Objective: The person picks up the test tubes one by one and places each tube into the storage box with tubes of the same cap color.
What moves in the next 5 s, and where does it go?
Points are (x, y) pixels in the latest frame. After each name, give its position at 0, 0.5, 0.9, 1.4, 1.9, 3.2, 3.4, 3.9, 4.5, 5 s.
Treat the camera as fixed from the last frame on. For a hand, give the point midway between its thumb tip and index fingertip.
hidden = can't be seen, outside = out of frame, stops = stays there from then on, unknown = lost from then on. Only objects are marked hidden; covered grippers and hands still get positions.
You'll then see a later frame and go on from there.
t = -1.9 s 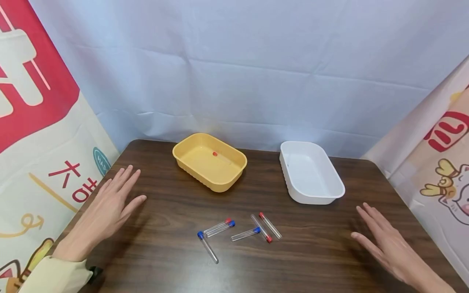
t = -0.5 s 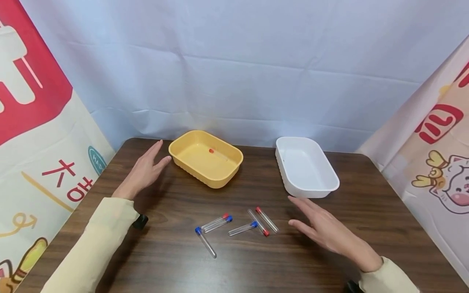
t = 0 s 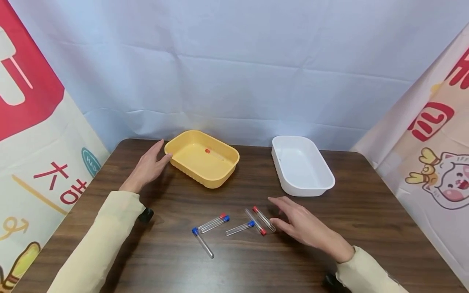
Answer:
yellow plastic storage box: (202, 159) (202, 159) (203, 159) (203, 159) (202, 160) (196, 167) stops

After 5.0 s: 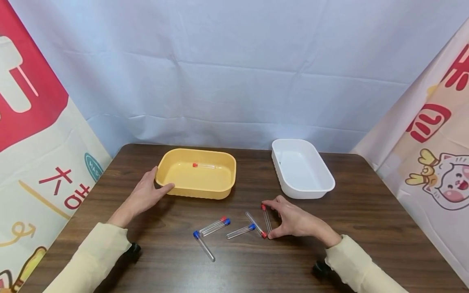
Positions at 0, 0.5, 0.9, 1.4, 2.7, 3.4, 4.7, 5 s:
yellow plastic storage box: (196, 173) (196, 173) (196, 173) (196, 173) (211, 183) stops
red-capped test tube: (267, 220) (268, 220) (270, 218) (265, 210) (240, 182) (225, 176) (205, 182) (203, 184)
left hand: (170, 174) (171, 175) (173, 174) (173, 173) (186, 186) stops
right hand: (271, 219) (272, 220) (274, 219) (269, 211) (244, 183) (229, 178) (209, 184) (208, 188)

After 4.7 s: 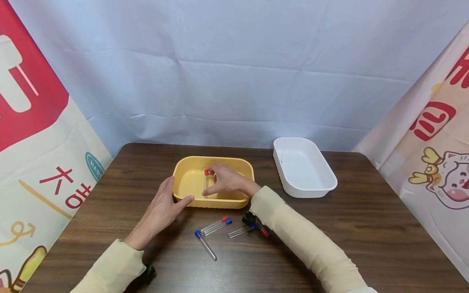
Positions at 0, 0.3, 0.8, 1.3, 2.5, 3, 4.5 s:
right hand: (210, 184) (209, 187) (209, 187) (210, 186) (237, 180) (264, 192) (267, 223)

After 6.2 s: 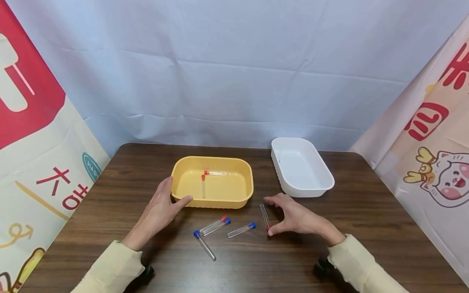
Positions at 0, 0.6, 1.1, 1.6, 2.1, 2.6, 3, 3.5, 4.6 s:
red-capped test tube: (265, 217) (265, 217) (265, 216) (267, 217) (266, 212) (264, 199) (257, 189) (247, 178) (218, 175)
right hand: (271, 215) (268, 218) (269, 217) (270, 218) (269, 212) (266, 201) (260, 191) (249, 181) (221, 175)

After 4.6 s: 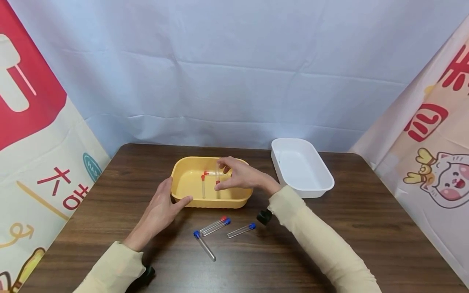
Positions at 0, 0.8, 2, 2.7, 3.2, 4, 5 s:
red-capped test tube: (218, 175) (211, 182) (211, 184) stops
right hand: (221, 175) (214, 185) (214, 184) (214, 181) (221, 176) (232, 189) (229, 224)

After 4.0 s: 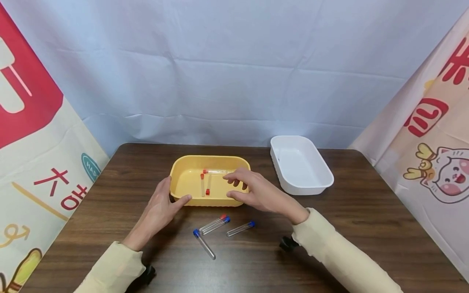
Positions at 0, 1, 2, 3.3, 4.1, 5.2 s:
red-capped test tube: (213, 222) (213, 222) (214, 226) (220, 228) (226, 224) (248, 213)
right hand: (231, 188) (228, 222) (229, 222) (237, 225) (242, 222) (264, 215)

